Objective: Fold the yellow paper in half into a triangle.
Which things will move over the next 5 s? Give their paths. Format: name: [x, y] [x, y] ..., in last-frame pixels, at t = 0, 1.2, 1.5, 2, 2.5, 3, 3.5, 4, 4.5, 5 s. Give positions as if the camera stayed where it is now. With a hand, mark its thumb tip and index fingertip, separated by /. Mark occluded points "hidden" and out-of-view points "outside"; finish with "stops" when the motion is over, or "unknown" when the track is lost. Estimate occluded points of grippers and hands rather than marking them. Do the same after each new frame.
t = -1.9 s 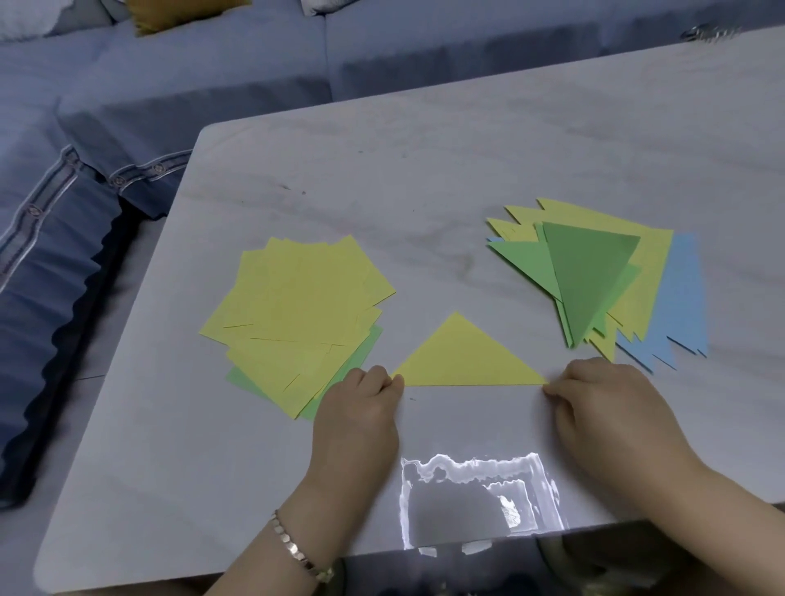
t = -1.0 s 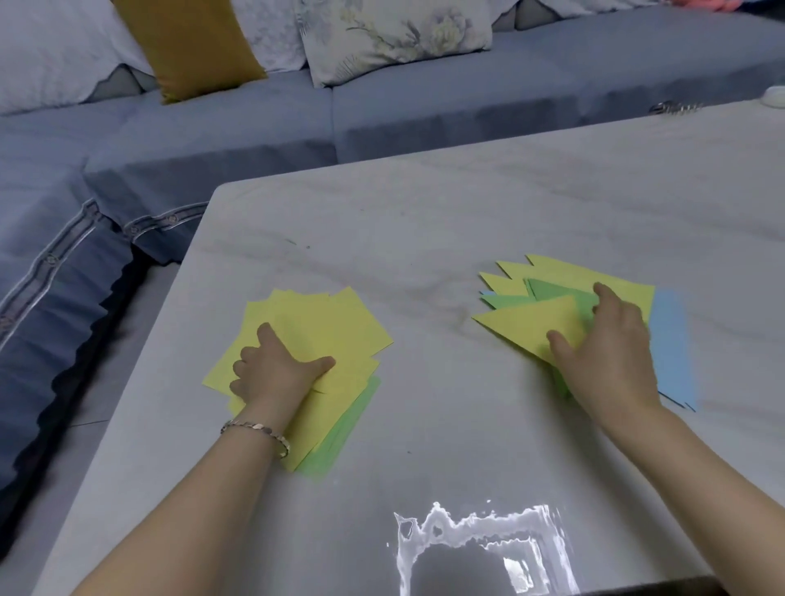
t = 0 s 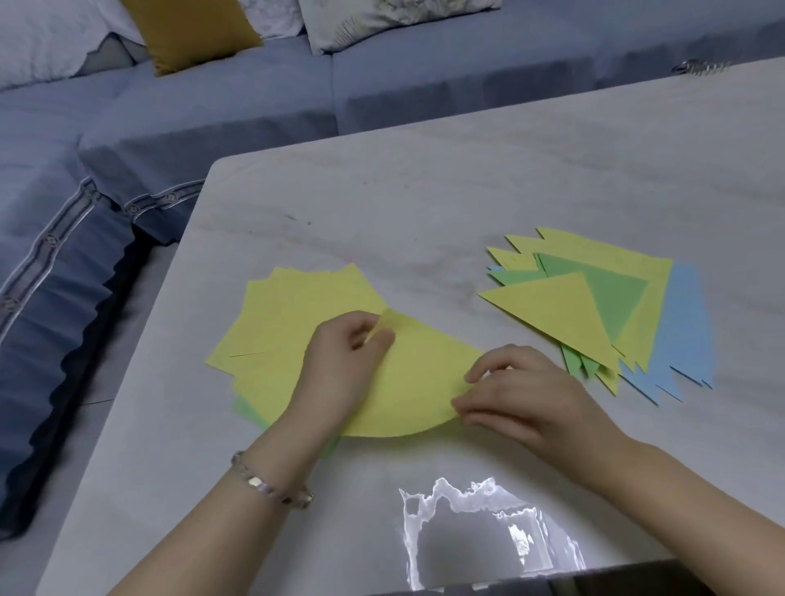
yellow paper sheet: [411, 381] [471, 407] [467, 404] [475, 386] [452, 364] [451, 378] [455, 379] [463, 369] [472, 380] [465, 376]
left hand: [392, 328]/[396, 333] [458, 365]/[472, 342] [453, 365]/[469, 341] [451, 348]/[466, 323] [459, 405]/[472, 389] [417, 414]/[424, 396] [428, 400]/[425, 381] [458, 413]/[447, 379] [457, 421]/[448, 377] [455, 417]/[445, 353]
right hand: [458, 404]/[447, 394] [469, 364]/[473, 351] [468, 361]/[468, 346] [455, 331]/[459, 333] [468, 336]/[461, 341] [466, 333]/[462, 341] [466, 335]/[463, 338] [491, 420]/[475, 397] [561, 432]/[561, 452] [466, 391]/[493, 372]

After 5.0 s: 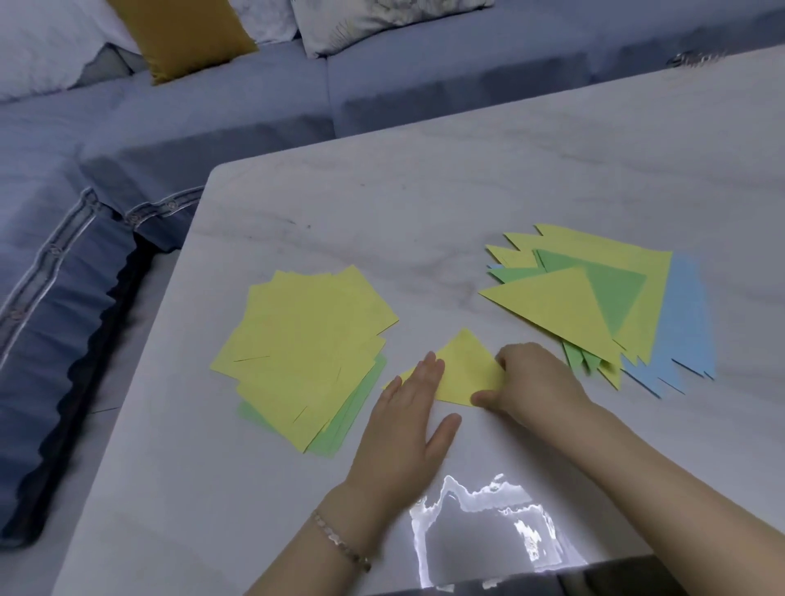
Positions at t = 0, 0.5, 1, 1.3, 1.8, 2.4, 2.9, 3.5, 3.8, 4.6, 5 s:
yellow paper sheet: [466, 374] [585, 272] [576, 276] stops
yellow paper sheet: [287, 320] [297, 308] [399, 344] [444, 390] [433, 387] [477, 404] [486, 404] [485, 408] [480, 391] [460, 381] [458, 385]
left hand: [459, 415]/[446, 352] [344, 328]/[297, 308] [354, 374]/[393, 348] [378, 373]/[413, 356] [418, 347]/[413, 320] [468, 355]/[476, 340] [479, 366]/[484, 341] [467, 367]/[480, 346] [462, 355]/[462, 334] [445, 428]/[460, 404] [401, 418]/[397, 437]
right hand: [469, 389]/[495, 369] [560, 321]/[597, 274] [466, 371]/[454, 308] [482, 385]/[462, 387] [468, 425]/[458, 427] [473, 360]/[488, 352] [478, 363]/[487, 349] [473, 362]/[476, 352] [461, 332]/[459, 341] [465, 338]/[464, 346] [465, 337]/[463, 344]

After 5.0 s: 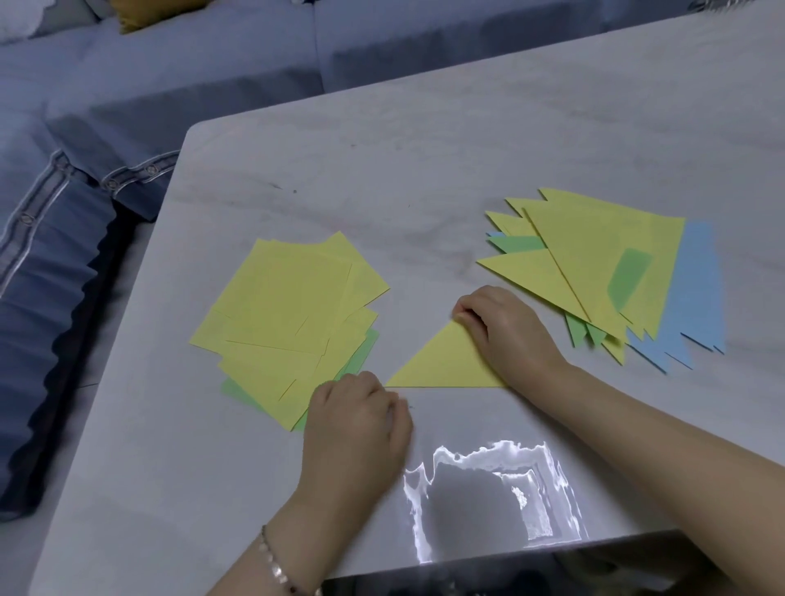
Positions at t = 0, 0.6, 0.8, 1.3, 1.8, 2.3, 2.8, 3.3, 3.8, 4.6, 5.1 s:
yellow paper sheet: [454, 362] [471, 345] [480, 357] [475, 351] [588, 244] [580, 259] stops
yellow paper sheet: [288, 296] [288, 296] [288, 296] [288, 296] [288, 296] [295, 285] [411, 333] [431, 349] [483, 382] [490, 391] [487, 383]
left hand: [393, 396]/[389, 415] [456, 362]/[459, 349] [454, 361]/[456, 346] [453, 361]/[458, 335] [345, 319]/[290, 276] [298, 322]/[305, 316] [387, 334]/[407, 329] [411, 322]/[418, 313] [478, 337]/[492, 351] [468, 344]/[482, 315] [453, 335]/[475, 313]
right hand: [462, 310]/[459, 317] [485, 380]/[475, 368] [550, 403]/[538, 384] [476, 366]/[507, 334] [576, 274]/[616, 242] [466, 343]/[452, 337] [465, 353]/[444, 346] [474, 379]/[449, 382] [472, 345]/[481, 340] [477, 336]/[483, 320] [459, 326]/[460, 326]

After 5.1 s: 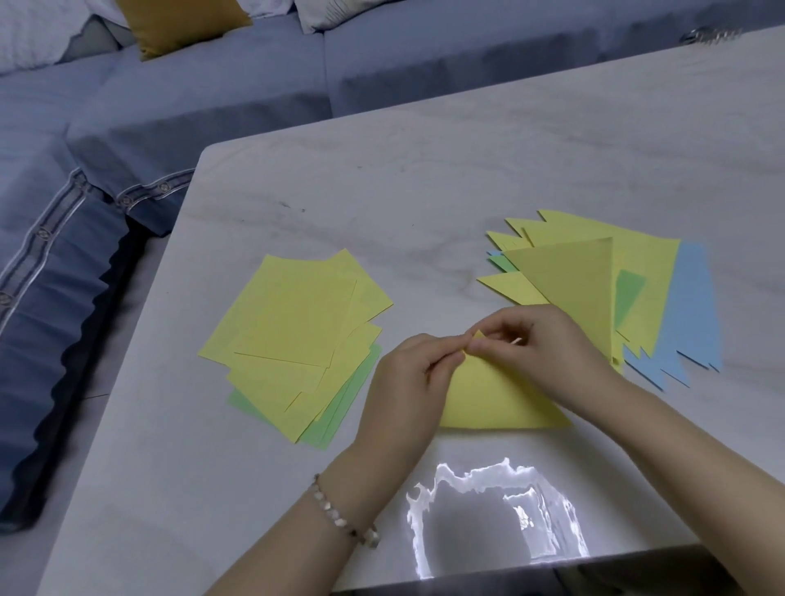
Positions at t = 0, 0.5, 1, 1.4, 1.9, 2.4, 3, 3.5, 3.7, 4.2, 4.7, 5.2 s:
yellow paper sheet: [486, 396] [446, 365] [430, 371] [463, 371] [453, 365] [551, 273] [565, 281] stops
yellow paper sheet: [297, 313] [297, 313] [297, 313] [297, 313] [297, 313] [297, 313] [396, 335] [408, 404] [414, 387] [466, 408] [475, 409] [475, 409]
left hand: [455, 350]/[476, 329] [475, 424]/[482, 397] [393, 396]/[396, 388] [395, 400]/[397, 387] [400, 401]/[401, 396] [339, 338]/[303, 310] [362, 361]/[389, 341] [391, 346]/[388, 314] [417, 348]/[406, 322] [461, 360]/[459, 335] [456, 359]/[471, 338] [455, 367]/[470, 349]
right hand: [460, 341]/[461, 341] [460, 333]/[457, 333] [456, 360]/[444, 350] [534, 418]/[528, 410] [455, 374]/[490, 337] [555, 273]/[589, 236] [450, 376]/[428, 332] [469, 397]/[444, 402] [456, 394]/[450, 403] [457, 366]/[471, 343] [467, 352]/[464, 340] [468, 362]/[466, 347]

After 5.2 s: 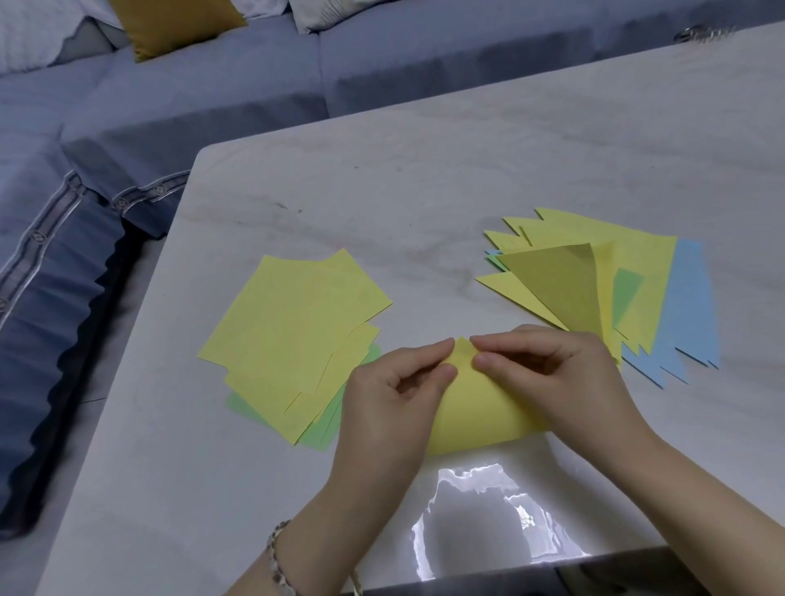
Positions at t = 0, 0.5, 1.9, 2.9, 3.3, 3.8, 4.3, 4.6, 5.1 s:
yellow paper sheet: [476, 409] [467, 363] [459, 367] [474, 371] [467, 363] [550, 259] [578, 270] stops
larger yellow paper sheet: [285, 320] [285, 320] [285, 320] [285, 320] [285, 320] [285, 320] [343, 307] [428, 345] [440, 391]
left hand: [455, 367]/[469, 348] [441, 335]/[444, 309] [416, 384]/[412, 372] [459, 407]/[447, 367] [461, 403]/[448, 369] [333, 355]/[286, 323] [348, 358]/[365, 349] [376, 379]/[395, 378] [405, 337]/[394, 322]
right hand: [467, 361]/[465, 346] [460, 311]/[454, 317] [473, 324]/[466, 328] [559, 424]/[557, 424] [474, 377]/[503, 350] [565, 285]/[559, 255] [490, 353]/[482, 282] [494, 368]/[475, 362] [476, 450]/[465, 449]

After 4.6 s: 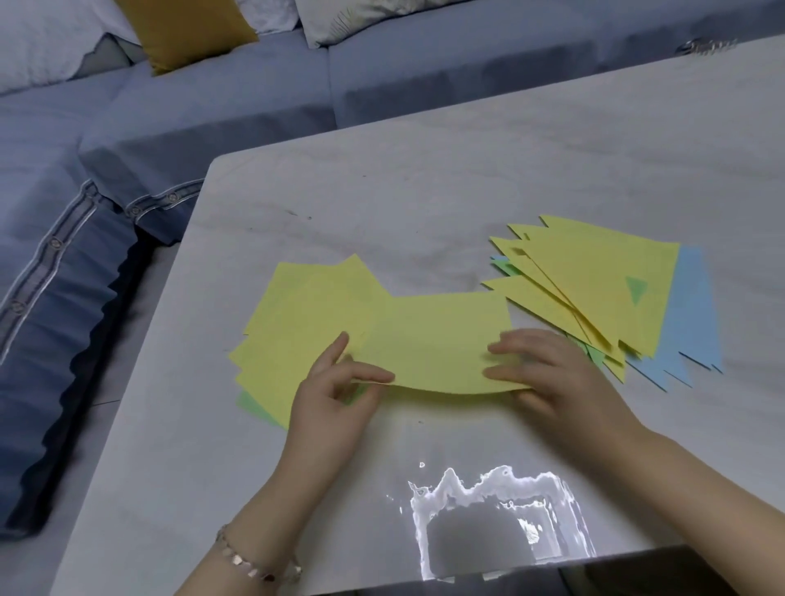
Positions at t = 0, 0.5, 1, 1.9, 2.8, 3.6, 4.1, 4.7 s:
larger yellow paper sheet: [435, 344] [446, 389] [482, 400] [498, 405] [501, 414] [480, 379] [462, 381] [458, 383]
left hand: [384, 380]/[403, 377] [412, 339]/[401, 325] [468, 344]/[487, 357] [472, 358]/[493, 334] [476, 360]/[483, 341] [487, 389]/[483, 373] [480, 447]/[483, 416] [371, 423]/[367, 414]
right hand: [499, 370]/[481, 364] [482, 449]/[470, 449] [484, 353]/[494, 354] [490, 352]/[496, 333] [491, 350]/[490, 341] [465, 318]/[461, 324] stops

